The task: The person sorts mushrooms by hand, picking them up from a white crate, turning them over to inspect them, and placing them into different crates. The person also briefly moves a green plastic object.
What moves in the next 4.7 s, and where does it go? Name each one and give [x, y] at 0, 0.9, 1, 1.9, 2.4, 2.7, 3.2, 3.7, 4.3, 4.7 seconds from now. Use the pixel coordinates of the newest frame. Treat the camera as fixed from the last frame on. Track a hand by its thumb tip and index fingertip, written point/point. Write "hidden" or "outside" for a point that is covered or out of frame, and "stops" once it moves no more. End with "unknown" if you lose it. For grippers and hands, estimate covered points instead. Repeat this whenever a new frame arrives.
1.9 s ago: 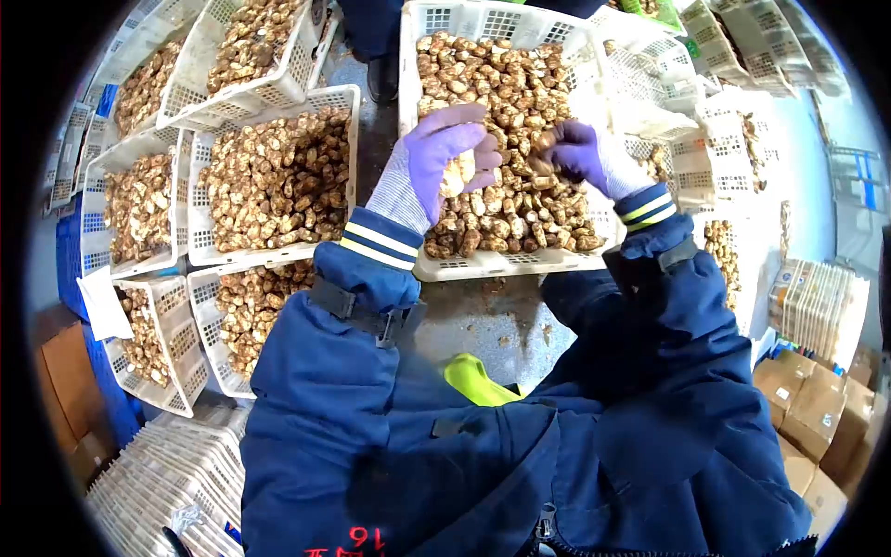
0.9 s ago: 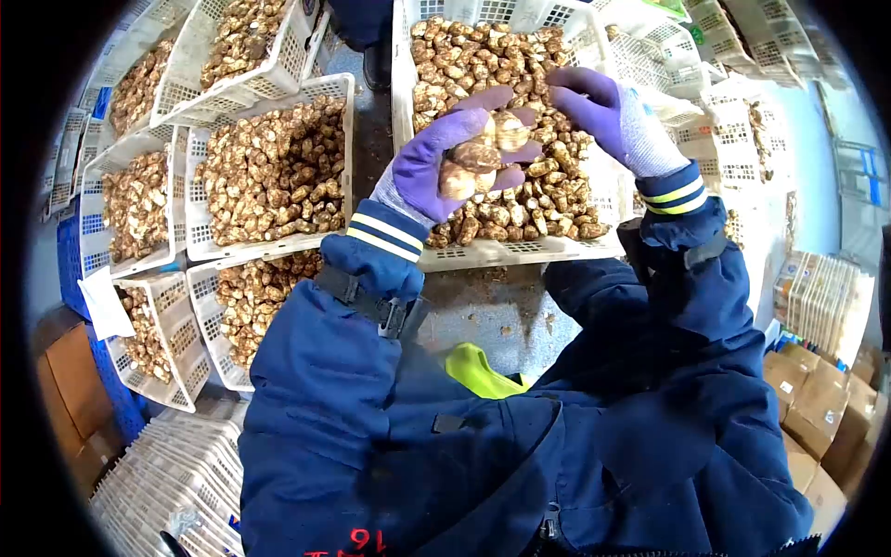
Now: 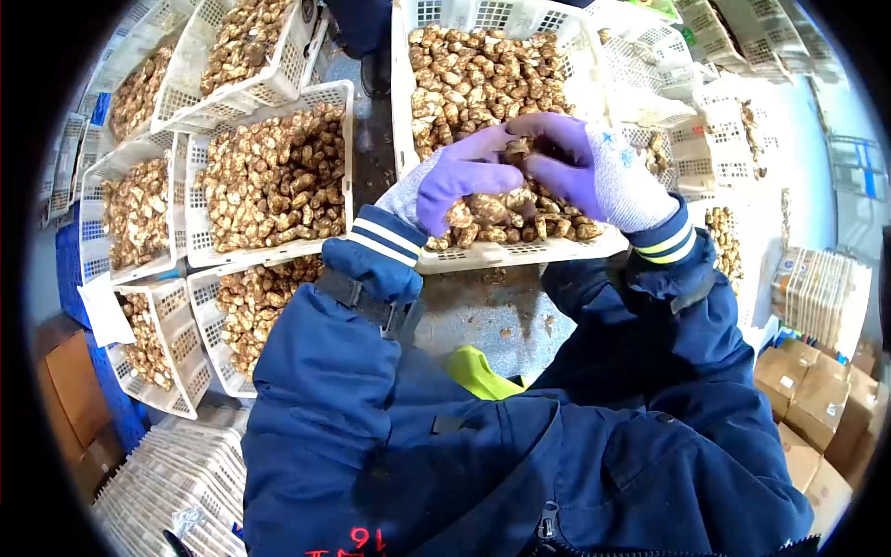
handful of brown mushrooms: [490, 198] [493, 178] [503, 194] [513, 219] [474, 153] hidden hidden hidden hidden hidden
left hand: [518, 182]/[534, 140] [510, 129]/[518, 118] [525, 148]/[530, 134] [545, 198]/[555, 188] [468, 128]/[482, 110] [139, 68]/[189, 75] [456, 68]/[487, 78] [400, 70]/[445, 71] [400, 75]/[446, 73] [414, 82]/[426, 79]
right hand: [538, 158]/[524, 133] [531, 157]/[542, 142] [545, 172]/[538, 145] [571, 173]/[569, 170] [594, 123]/[581, 118] [612, 135]/[603, 127] [601, 199]/[594, 193] [569, 144]/[562, 107] [526, 156]/[524, 146] [519, 116]/[517, 115]

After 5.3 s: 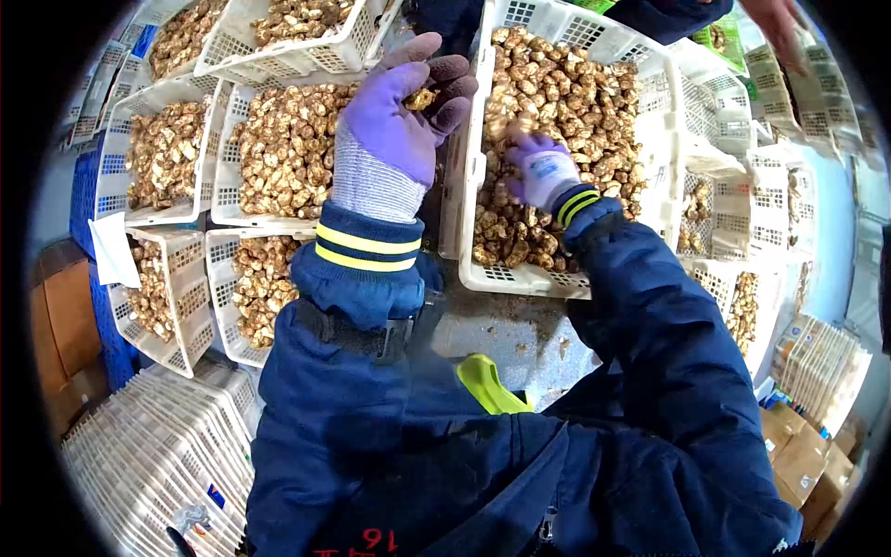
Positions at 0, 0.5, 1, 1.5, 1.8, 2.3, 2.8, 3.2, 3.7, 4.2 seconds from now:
handful of brown mushrooms: [420, 99] [409, 132] [430, 129] [440, 128] [530, 169] [593, 152] [489, 92] [521, 141] [458, 121] [521, 140]
left hand: [411, 70]/[434, 44] [407, 104]/[422, 50] [431, 67]/[461, 52] [442, 70]/[463, 63] [536, 132]/[536, 123] [623, 145]/[588, 110] [451, 39]/[506, 29] [543, 87]/[544, 97] [443, 62]/[487, 67] [507, 81]/[542, 78]
right hand: [515, 180]/[509, 150] [544, 139]/[536, 121] [603, 139]/[600, 124] [614, 109]/[606, 116] [607, 138]/[607, 140] [651, 125]/[623, 88] [564, 137]/[562, 120] [575, 88]/[558, 59] [548, 150]/[544, 139] [539, 168]/[530, 141]

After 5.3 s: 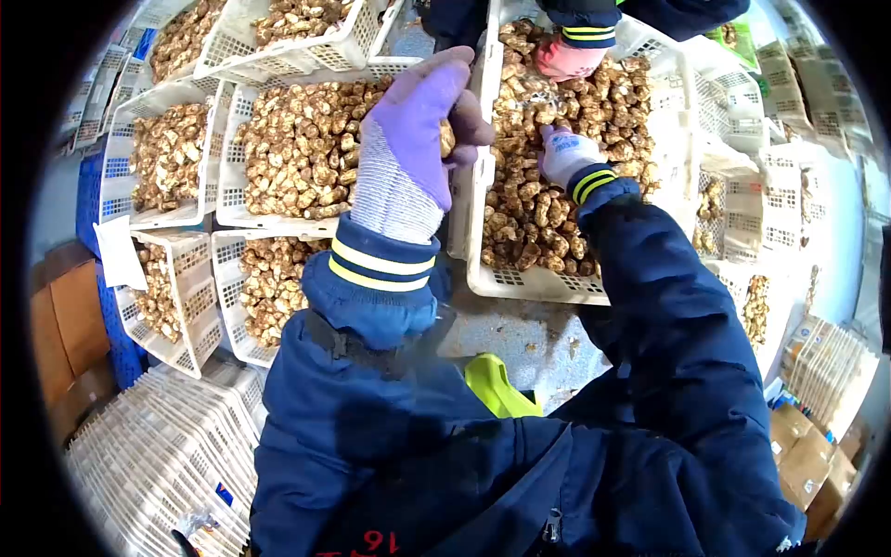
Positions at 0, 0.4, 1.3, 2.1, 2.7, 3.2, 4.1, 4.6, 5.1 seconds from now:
handful of brown mushrooms: [445, 138] [468, 161] [424, 119] [483, 126] [491, 139] [471, 126] [475, 119] [525, 139] [538, 110]
left hand: [454, 75]/[472, 64] [489, 119]/[493, 93] [408, 55]/[443, 34] [476, 65]/[518, 70] [499, 71]/[511, 95] [430, 51]/[488, 83] [494, 102]/[516, 75] [495, 69]/[556, 60] [475, 39]/[550, 22]
right hand: [548, 153]/[548, 137] [581, 114]/[570, 104] [600, 89]/[590, 80] [592, 128]/[596, 122] [573, 119]/[571, 106] [526, 200]/[523, 177] [514, 187]/[522, 174] [637, 77]/[628, 60] [577, 254]/[566, 226]

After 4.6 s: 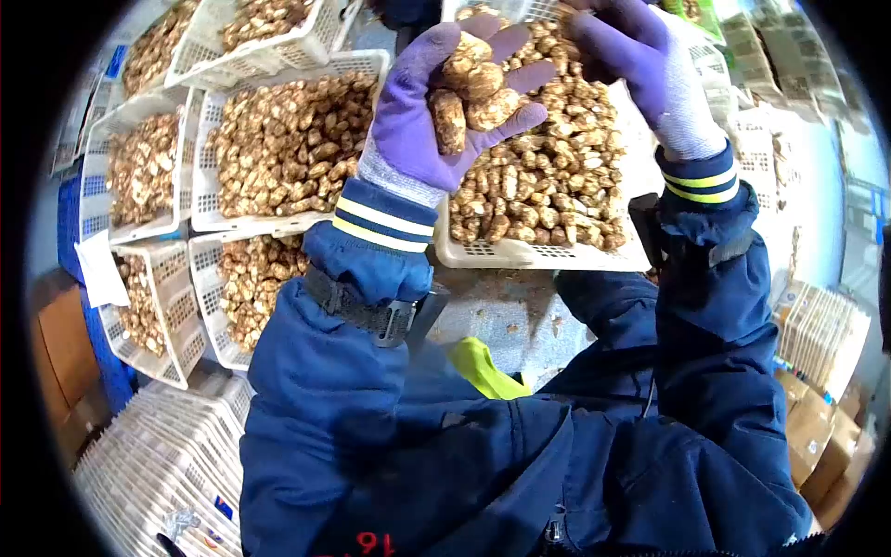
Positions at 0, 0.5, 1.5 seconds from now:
handful of brown mushrooms: [471, 92] [477, 60] [434, 59]
left hand: [435, 30]/[494, 20] [413, 4]/outside [380, 16]/outside
right hand: [575, 27]/[567, 16] [546, 221]/[533, 196] [557, 156]/[553, 148]

